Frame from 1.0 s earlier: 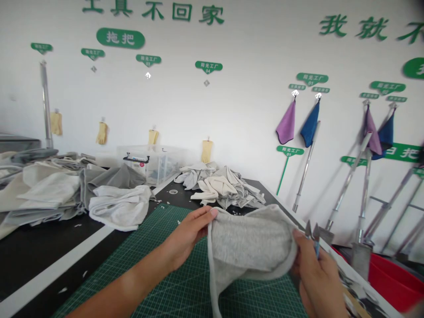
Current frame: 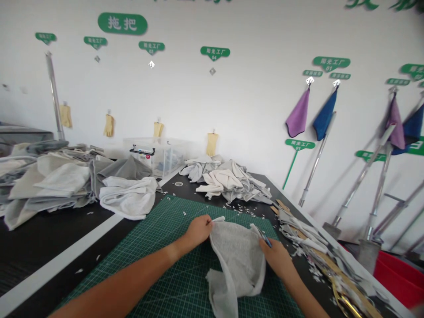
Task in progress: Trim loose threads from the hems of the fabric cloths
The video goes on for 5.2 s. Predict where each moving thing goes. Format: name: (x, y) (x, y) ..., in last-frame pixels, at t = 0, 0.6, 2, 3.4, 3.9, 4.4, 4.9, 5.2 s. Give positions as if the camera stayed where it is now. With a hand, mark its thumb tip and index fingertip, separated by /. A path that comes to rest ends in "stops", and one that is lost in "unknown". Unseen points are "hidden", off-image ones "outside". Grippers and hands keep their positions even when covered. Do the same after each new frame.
left hand: (214, 222)/(212, 227) (223, 232)/(223, 225) (216, 213)/(216, 214) (211, 207)/(212, 212) stops
right hand: (260, 237)/(263, 250) (257, 235)/(261, 238) (258, 240)/(260, 241) stops

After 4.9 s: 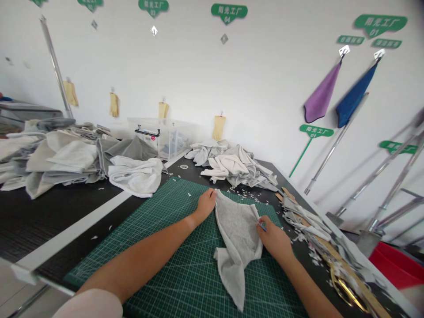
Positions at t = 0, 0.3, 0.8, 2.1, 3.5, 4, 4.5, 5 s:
light gray hemmed cloth: (237, 238) (237, 238) (236, 243) (234, 247) stops
blue thread snips: (261, 224) (264, 222) (240, 199) (232, 200) (227, 199) stops
left hand: (215, 190)/(216, 196) (216, 192)/(217, 195) (218, 195)/(219, 196) (223, 197)/(224, 198) stops
right hand: (259, 223)/(260, 224) (260, 220)/(260, 224) (237, 197)/(236, 203) (227, 199)/(227, 202) (226, 200)/(228, 205) stops

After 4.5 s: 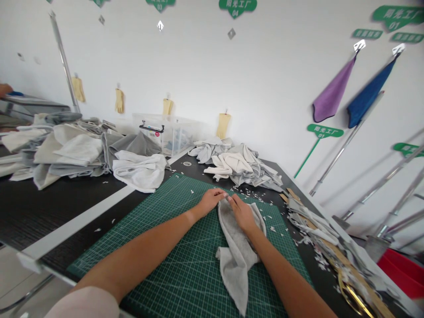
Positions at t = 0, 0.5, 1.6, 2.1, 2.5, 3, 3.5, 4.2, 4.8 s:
light gray hemmed cloth: (237, 250) (237, 248) (238, 242) (232, 237) (220, 240) stops
blue thread snips: (230, 198) (229, 198) (246, 196) (249, 203) (252, 209) (248, 209) (252, 210) stops
left hand: (226, 194)/(228, 196) (226, 194)/(227, 194) (216, 189)/(217, 190) (206, 190)/(208, 190) (225, 196)/(231, 188) (236, 206)/(237, 207) (240, 212)/(234, 216) (240, 211)/(237, 215) (240, 210)/(237, 214)
right hand: (231, 199)/(231, 205) (230, 199)/(231, 204) (243, 198)/(247, 199) unknown

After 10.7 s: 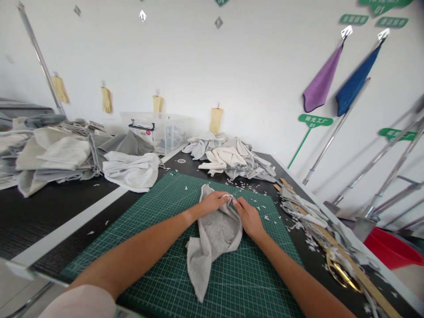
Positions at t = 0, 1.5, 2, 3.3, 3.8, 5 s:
light gray hemmed cloth: (214, 237) (214, 236) (213, 236) (211, 234) (215, 188) (214, 209)
blue thread snips: (234, 200) (233, 199) (234, 201) (235, 205) (247, 196) hidden
left hand: (230, 197)/(231, 202) (231, 198)/(230, 205) (232, 199)/(232, 206) (225, 178)/(228, 183) (200, 133)/(204, 138) (242, 156)/(247, 164)
right hand: (236, 201)/(237, 210) (236, 201)/(237, 210) (236, 201)/(235, 209) (229, 205)/(232, 212) (242, 196)/(242, 202) unknown

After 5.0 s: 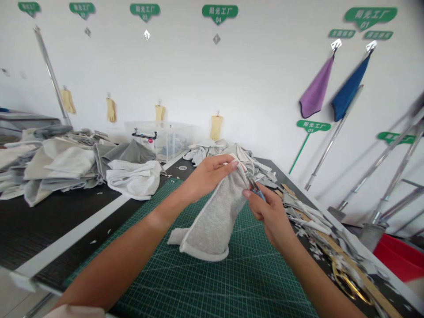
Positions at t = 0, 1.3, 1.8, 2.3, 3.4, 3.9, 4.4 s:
light gray hemmed cloth: (215, 216) (201, 189) (199, 185) (216, 213) (219, 227) stops
blue thread snips: hidden (257, 194) (267, 194) (258, 191) (244, 204) stops
left hand: (240, 164)/(245, 172) (191, 122)/(197, 127) (184, 135)/(185, 143) unknown

